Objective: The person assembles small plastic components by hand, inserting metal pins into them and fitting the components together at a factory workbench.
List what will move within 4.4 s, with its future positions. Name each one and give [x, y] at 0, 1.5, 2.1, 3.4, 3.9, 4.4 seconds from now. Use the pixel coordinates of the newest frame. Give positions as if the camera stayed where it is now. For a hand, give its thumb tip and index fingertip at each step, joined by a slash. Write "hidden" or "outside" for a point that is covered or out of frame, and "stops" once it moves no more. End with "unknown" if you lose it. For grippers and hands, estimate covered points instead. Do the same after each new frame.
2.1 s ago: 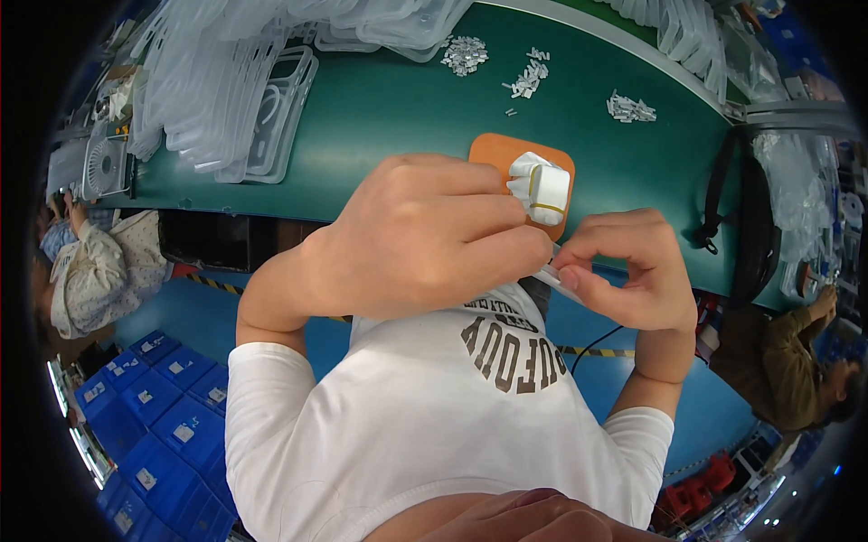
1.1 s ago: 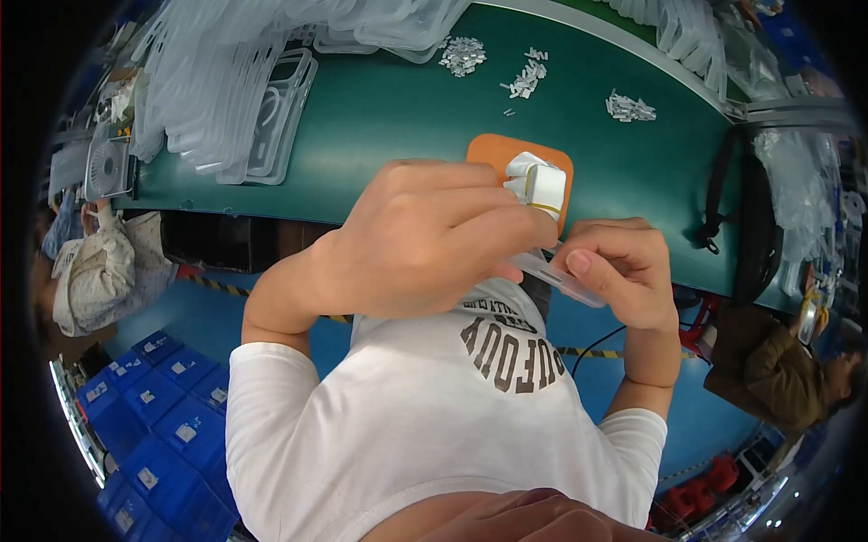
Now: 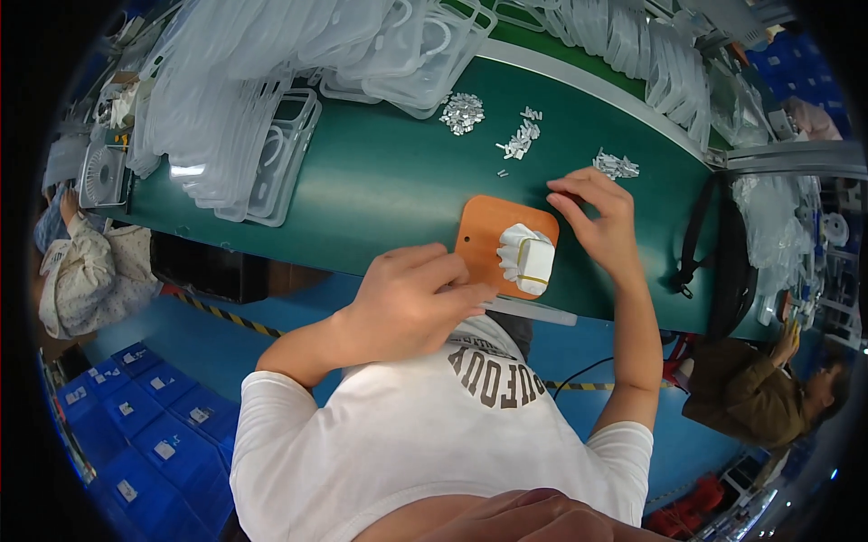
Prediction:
clear plastic phone case: [513, 308] [520, 316] [538, 295] [536, 317] [514, 335] [516, 323]
small silver button piece: hidden hidden hidden [519, 170] [536, 293] [533, 293]
left hand: [471, 311]/[493, 288] [506, 304]/[528, 283] [519, 310]/[532, 286] [507, 325]/[519, 313] [510, 297]/[530, 282] [503, 307]/[522, 285]
right hand: [545, 211]/[548, 193] [537, 330]/[558, 294] [546, 307]/[559, 290] [527, 178]/[529, 170] [535, 304]/[547, 285] [540, 332]/[564, 289]

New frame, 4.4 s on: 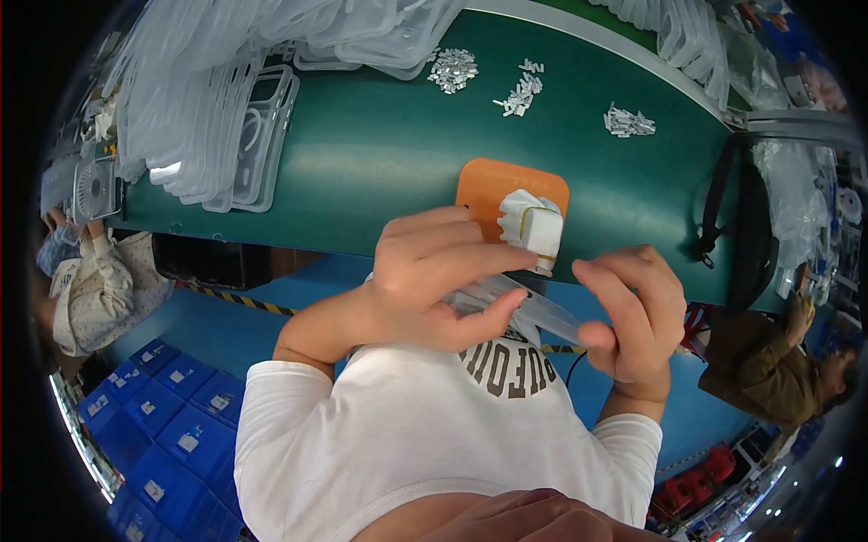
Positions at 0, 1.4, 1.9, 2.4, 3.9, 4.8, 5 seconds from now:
clear plastic phone case: [522, 306] [570, 283] [546, 291] [507, 317] [546, 279] [544, 333] [536, 345]
small silver button piece: hidden hidden [481, 80] [564, 253] hidden hidden hidden
left hand: [507, 286]/[527, 263] [526, 293]/[543, 290] [518, 292]/[521, 291] [509, 269]/[522, 252] [539, 299]/[541, 264] [525, 303]/[519, 288] [523, 314]/[508, 299]
right hand: [549, 317]/[576, 268] [596, 187]/[602, 170] [490, 80]/[488, 71] [566, 247]/[574, 235] [565, 297]/[563, 275] [556, 312]/[553, 292] [544, 313]/[538, 307]

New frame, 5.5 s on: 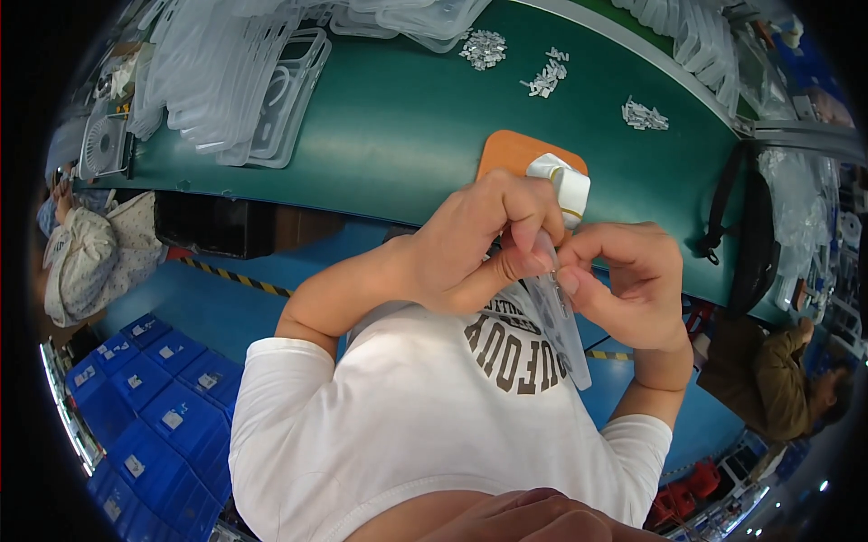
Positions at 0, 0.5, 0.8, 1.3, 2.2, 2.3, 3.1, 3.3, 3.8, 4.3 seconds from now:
clear plastic phone case: [556, 309] [549, 299] [553, 299] [543, 293] [476, 254] [483, 247] [602, 234] [603, 228] [600, 212] outside
left hand: [551, 264]/[516, 237] [551, 261]/[521, 234] [544, 257]/[510, 226] [530, 244]/[497, 215] [507, 214]/[481, 153] [482, 188]/[492, 113] [585, 228]/[608, 209] [585, 228]/[602, 207] [581, 225]/[582, 197] [512, 166]/outside
right hand: [561, 274]/[563, 273] [558, 267]/[563, 265] [566, 264]/[556, 263] [552, 281]/[552, 280] [507, 301]/[539, 226] [502, 304]/[535, 220] unknown

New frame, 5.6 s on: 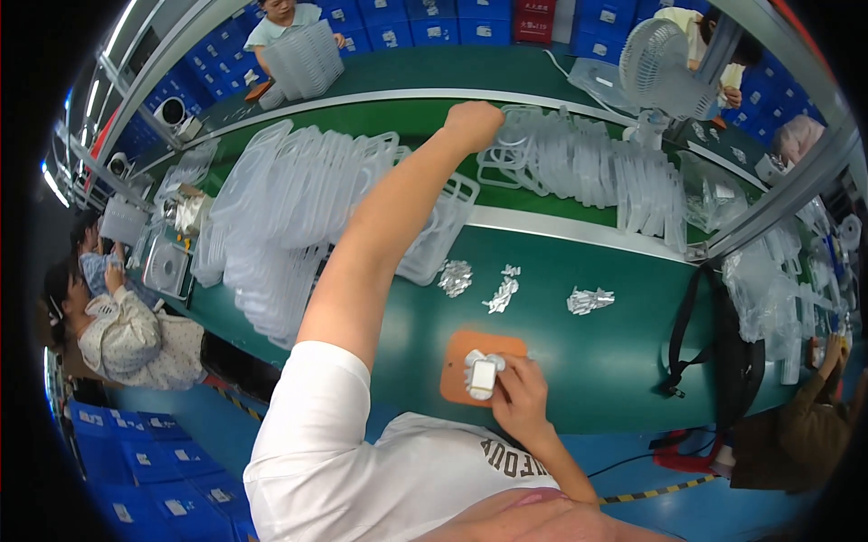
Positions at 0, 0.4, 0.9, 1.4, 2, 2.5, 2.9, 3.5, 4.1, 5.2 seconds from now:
clear plastic phone case: hidden hidden [439, 433] [479, 443] [486, 427] [487, 425] [500, 395] [499, 395] [514, 403] [489, 427]
small silver button piece: hidden hidden hidden [524, 269] [492, 393] [490, 393] [493, 401] hidden hidden hidden
left hand: [491, 134]/[499, 125] [529, 140]/[522, 123] [391, 408]/[401, 382] [442, 435]/[456, 424] [472, 402]/[482, 385] [476, 403]/[486, 384] [477, 413]/[480, 391] [477, 405]/[482, 391] [483, 414]/[486, 410] [479, 401]/[487, 386]
right hand: [490, 380]/[493, 361] [484, 385]/[487, 364] [538, 324]/[540, 307] [531, 272]/[529, 263] [499, 402]/[504, 389] [496, 411]/[506, 385] [504, 420]/[507, 397] [513, 410]/[508, 391] [550, 319]/[551, 308] [498, 404]/[501, 390]

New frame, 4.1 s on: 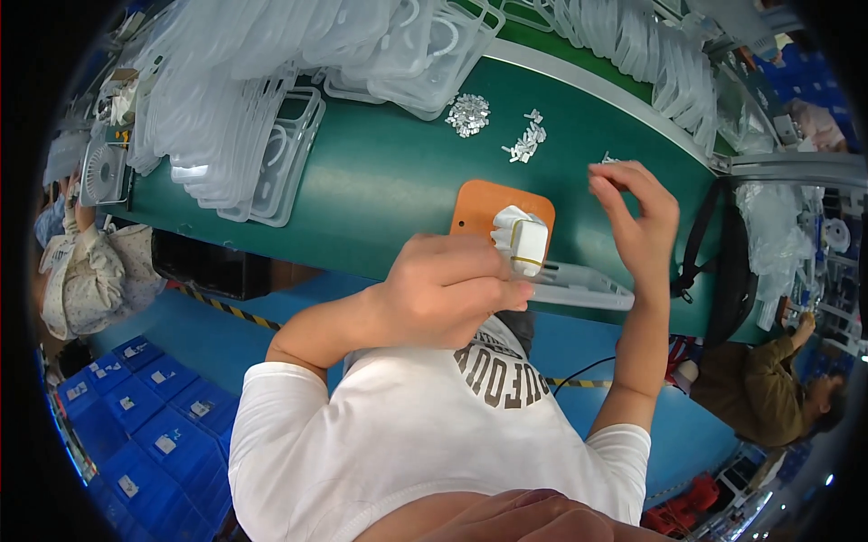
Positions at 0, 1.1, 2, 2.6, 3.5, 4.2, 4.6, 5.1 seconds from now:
clear plastic phone case: [559, 286] [523, 315] [534, 278] [533, 274] [542, 295] [524, 302] [527, 300] [535, 280]
small silver button piece: hidden hidden hidden hidden [490, 126] [531, 271] [533, 271] hidden
left hand: [512, 296]/[528, 294] [506, 279]/[525, 260] [520, 295]/[525, 268] [516, 285]/[523, 267] [503, 306]/[510, 298] [506, 280]/[526, 262] [509, 281]/[527, 262] [526, 295]/[530, 267]
right hand: [591, 184]/[592, 171] [530, 283]/[541, 267] [549, 297]/[556, 274] [555, 294]/[553, 276] [493, 129]/[496, 125] [532, 277]/[541, 264] [536, 289]/[551, 262] [552, 297]/[554, 275]

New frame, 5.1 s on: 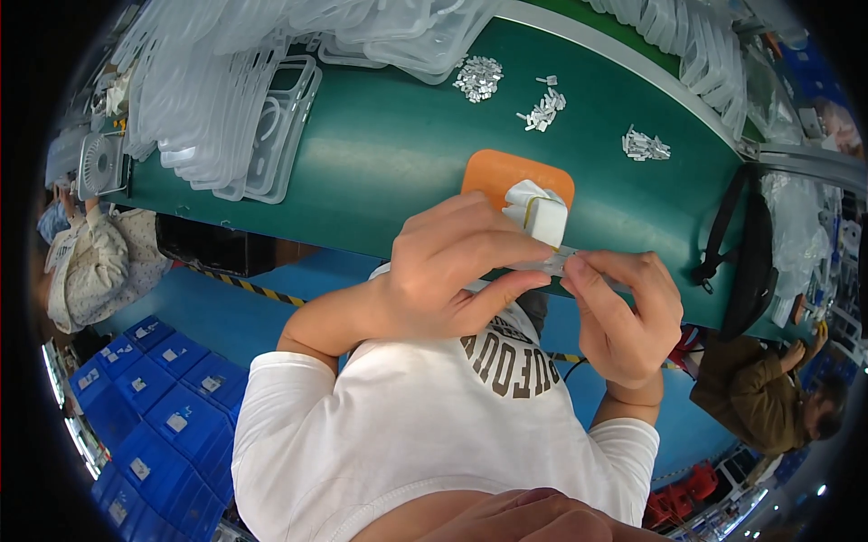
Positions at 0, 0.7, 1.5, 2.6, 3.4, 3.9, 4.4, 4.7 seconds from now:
clear plastic phone case: [549, 266] [547, 256] [526, 325] [519, 317] [543, 283] [527, 300] [517, 324] [532, 309]
small silver button piece: hidden hidden hidden hidden hidden [654, 152] [619, 231] [545, 258]
left hand: [539, 282]/[544, 253] [533, 268]/[536, 249] [532, 294]/[540, 266] [502, 267]/[514, 243] [487, 328]/[506, 259] [480, 311]/[526, 306] [497, 280]/[517, 257] [510, 266]/[541, 241]
right hand: [567, 284]/[571, 262] [565, 281]/[562, 258] [536, 295]/[533, 288] [539, 314]/[529, 303] [600, 277]/[592, 249] [657, 158]/[663, 151] [611, 239]/[628, 229] [549, 271]/[566, 254]

